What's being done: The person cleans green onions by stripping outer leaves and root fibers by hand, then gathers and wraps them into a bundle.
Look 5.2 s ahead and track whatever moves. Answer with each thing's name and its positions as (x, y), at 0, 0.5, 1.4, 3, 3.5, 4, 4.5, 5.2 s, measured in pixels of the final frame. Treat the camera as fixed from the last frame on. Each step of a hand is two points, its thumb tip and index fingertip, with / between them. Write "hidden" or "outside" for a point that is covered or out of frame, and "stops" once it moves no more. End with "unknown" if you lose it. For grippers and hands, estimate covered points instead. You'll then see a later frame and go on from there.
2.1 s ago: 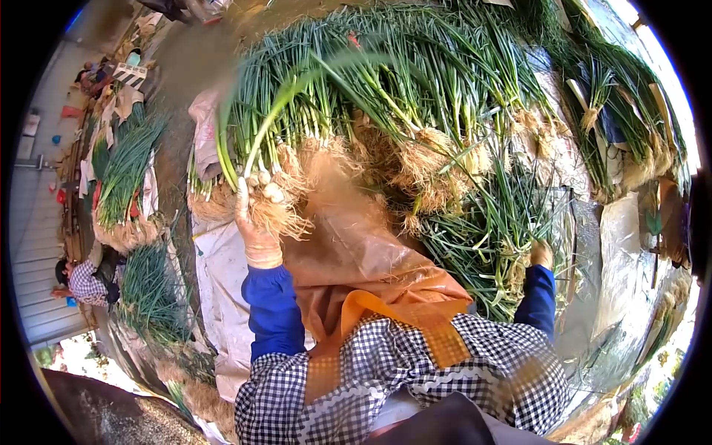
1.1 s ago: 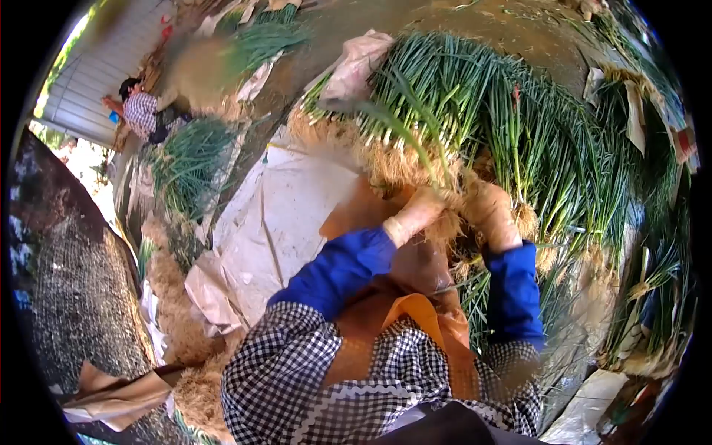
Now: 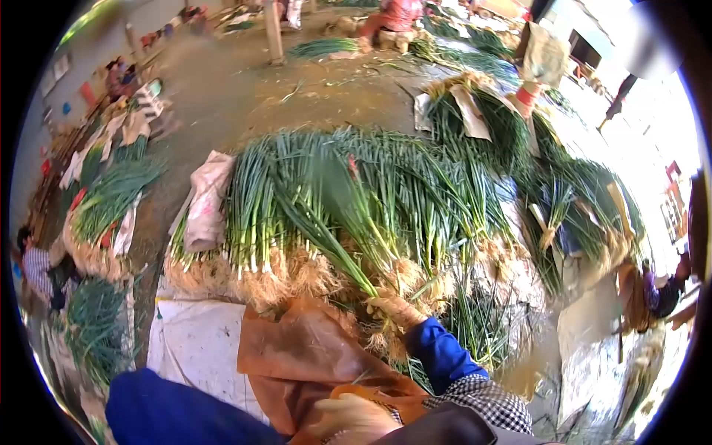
bunch of green onions: (347, 265) (345, 289) (305, 275) (342, 285) (345, 286) (302, 244) (256, 219) (329, 303)
left hand: (336, 389)/(325, 382) (364, 318)/(363, 306) (342, 299)/(345, 300) (380, 323)/(379, 315) (375, 317)/(377, 312) (309, 276)/(321, 272) (253, 256)/(265, 250) (385, 330)/(383, 329)
right hand: (373, 297)/(368, 296) (355, 300)/(358, 291) (393, 276)/(389, 283) (400, 301)/(413, 281) (449, 318)/(450, 312) (453, 326)/(457, 318) (360, 299)/(364, 299) (368, 285)/(367, 291)

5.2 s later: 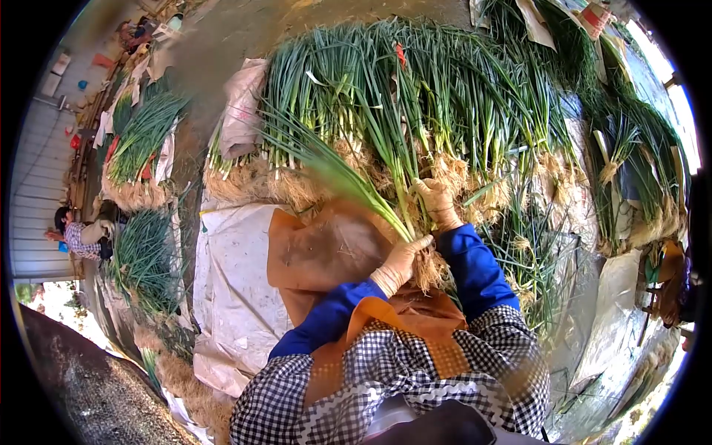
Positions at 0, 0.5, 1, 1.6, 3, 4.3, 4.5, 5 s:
left hand: (429, 235)/(427, 234) (413, 230)/(420, 229) (420, 247)/(421, 244) (424, 254)/(425, 248) (422, 234)/(421, 228) (409, 235)/(416, 231) (404, 239)/(410, 233) (391, 232)/(403, 223)
right hand: (415, 182)/(414, 189) (520, 243)/(524, 243) (424, 217)/(430, 220) (406, 223)/(418, 221) (421, 217)/(416, 207) (495, 237)/(500, 234) (419, 233)/(415, 226) (439, 190)/(458, 162)

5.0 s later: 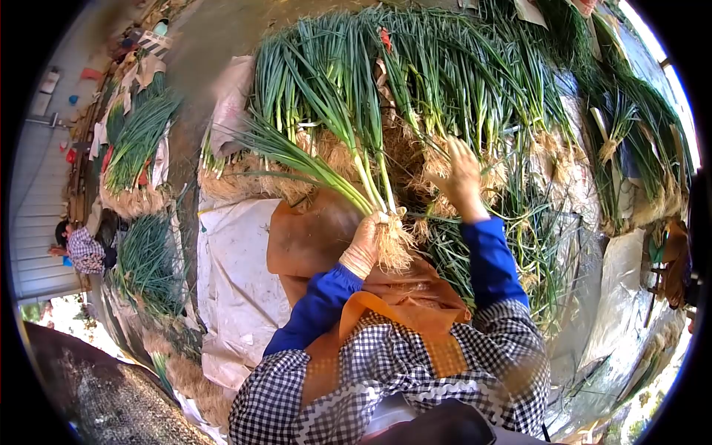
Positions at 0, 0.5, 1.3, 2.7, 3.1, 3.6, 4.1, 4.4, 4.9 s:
bunch of green onions: (354, 180) (211, 126) (364, 181) (378, 188) (372, 183) stops
left hand: (384, 219)/(396, 209) (211, 203)/(224, 152) (423, 219)/(427, 212) (425, 226)/(428, 223) (418, 226)/(419, 225) (416, 218)/(423, 217) stops
right hand: (431, 174)/(449, 143) (476, 278)/(481, 273) (424, 168)/(413, 172) (492, 211)/(498, 203) (419, 162)/(409, 175) (476, 226)/(472, 239) (419, 213)/(423, 213) (501, 222)/(496, 234) (445, 261)/(453, 264)

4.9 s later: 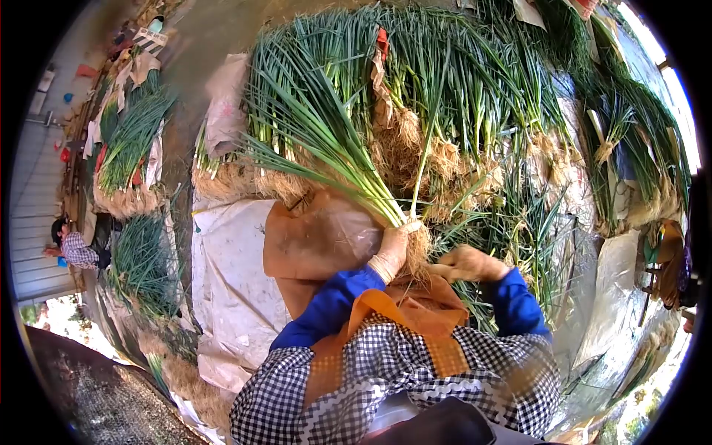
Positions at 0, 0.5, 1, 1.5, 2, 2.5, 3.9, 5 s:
bunch of green onions: (367, 187) (315, 161) (350, 179) (376, 192) (371, 190) (372, 188) (371, 189) (377, 185)
left hand: (415, 222)/(418, 219) (363, 216)/(373, 182) (404, 213)/(405, 206) (429, 233)/(428, 226) (421, 227)/(420, 222) (416, 226)/(426, 220) (410, 222)/(421, 220) (419, 224)/(420, 222)
right hand: (443, 263)/(450, 265) (429, 137)/(442, 136) (451, 192)/(447, 188) (439, 190)/(444, 185) (453, 237)/(455, 244) (441, 172)/(434, 165) (466, 231)/(468, 240) (412, 204)/(413, 198)

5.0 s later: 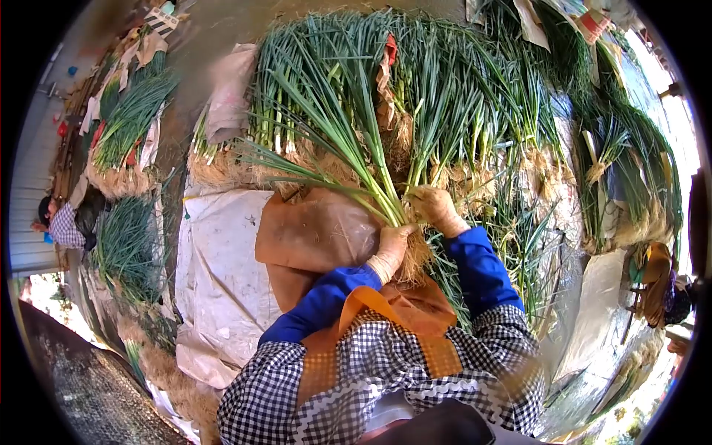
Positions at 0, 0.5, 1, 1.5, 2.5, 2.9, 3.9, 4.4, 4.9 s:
bunch of green onions: (374, 184) (381, 183) (391, 177) (392, 181) (403, 170) (407, 163) (376, 152) (286, 235) (180, 302)
left hand: (412, 225)/(413, 223) (410, 222)/(414, 220) (408, 218)/(414, 216) (408, 217)/(414, 218) (399, 200)/(409, 200) (383, 190)/(398, 189) (353, 187)/(371, 176) (343, 247)/(359, 232) (278, 293)/(296, 281)
right hand: (408, 204)/(409, 198) (422, 219)/(437, 217) (454, 226)/(447, 226) (450, 252)/(451, 247) (428, 226)/(418, 229) (523, 246)/(523, 247) (403, 254)/(395, 264) (351, 164)/(351, 148) (481, 129)/(485, 129)

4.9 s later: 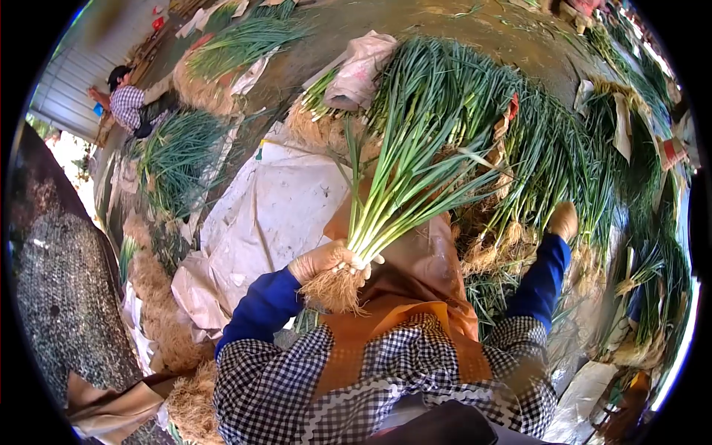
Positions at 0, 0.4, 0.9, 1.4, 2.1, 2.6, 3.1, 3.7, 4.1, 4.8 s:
bunch of green onions: (384, 211) (368, 214) (248, 204) (184, 220) (235, 256) (217, 252) (209, 250) (209, 250) (248, 242) (267, 227)
white woven sack: (267, 222) (267, 222) (267, 222) (267, 222) (269, 230) (269, 230) (272, 233) (273, 235) (278, 214) (277, 184)
left hand: (362, 263)/(379, 261) (363, 267)/(380, 265) (239, 249)/(255, 242) (221, 244)/(223, 239) (302, 283)/(301, 282) (289, 277)/(286, 274) (271, 275)/(271, 282) (207, 288)/(203, 289) (309, 279)/(292, 277) (392, 134)/(370, 113)
right hand: (558, 207)/(560, 209) (453, 222)/(461, 218) (542, 195)/(538, 194) (525, 246)/(522, 255) (351, 172)/(351, 164) (375, 181)/(388, 178) (378, 176)/(392, 175) (350, 181)/(363, 178) (362, 183)/(362, 181) (429, 153)/(460, 145)

